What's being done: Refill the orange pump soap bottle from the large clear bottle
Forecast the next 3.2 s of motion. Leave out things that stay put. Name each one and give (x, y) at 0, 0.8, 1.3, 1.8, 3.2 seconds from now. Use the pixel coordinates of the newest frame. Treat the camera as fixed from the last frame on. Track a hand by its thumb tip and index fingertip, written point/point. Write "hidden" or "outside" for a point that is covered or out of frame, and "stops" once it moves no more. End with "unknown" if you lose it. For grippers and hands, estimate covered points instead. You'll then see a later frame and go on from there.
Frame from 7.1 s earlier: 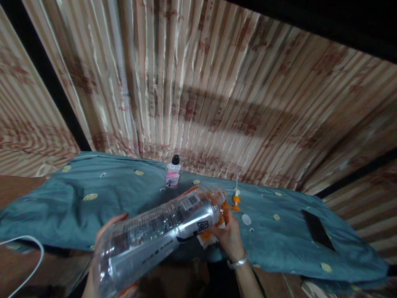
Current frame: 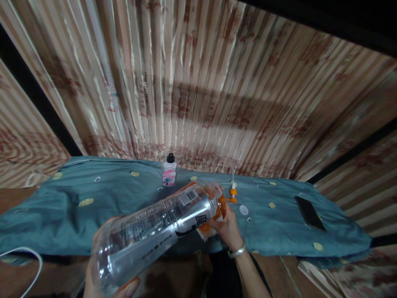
large clear plastic bottle: hidden hidden (159, 227) (160, 224) (165, 221)
orange soap bottle: (220, 209) (219, 208) (220, 206) (219, 204) (221, 200)
right hand: (202, 213)/(209, 196) (202, 213)/(208, 195) (200, 214)/(209, 195) (214, 204)/(209, 193) (211, 202)/(214, 184)

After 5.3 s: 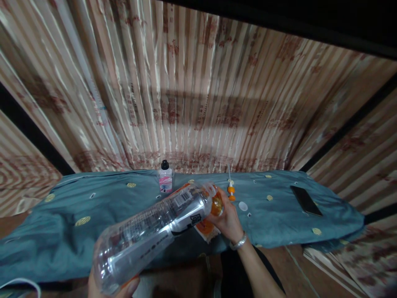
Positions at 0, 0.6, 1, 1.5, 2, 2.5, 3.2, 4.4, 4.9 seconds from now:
large clear plastic bottle: (154, 230) (154, 229) (154, 228) (156, 228) (158, 228) (160, 228) (162, 227) (165, 229) (165, 229)

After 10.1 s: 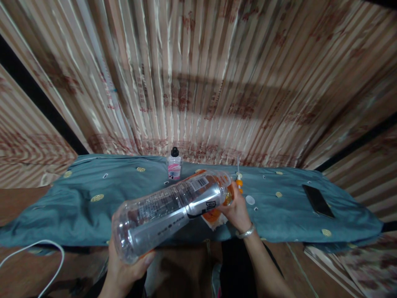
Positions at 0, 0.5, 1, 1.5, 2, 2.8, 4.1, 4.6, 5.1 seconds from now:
left hand: (150, 243)/(133, 210) (147, 244)/(134, 210) (153, 245)/(133, 206) (156, 248)/(133, 206) (159, 247)/(132, 206) (156, 247)/(135, 205) unknown

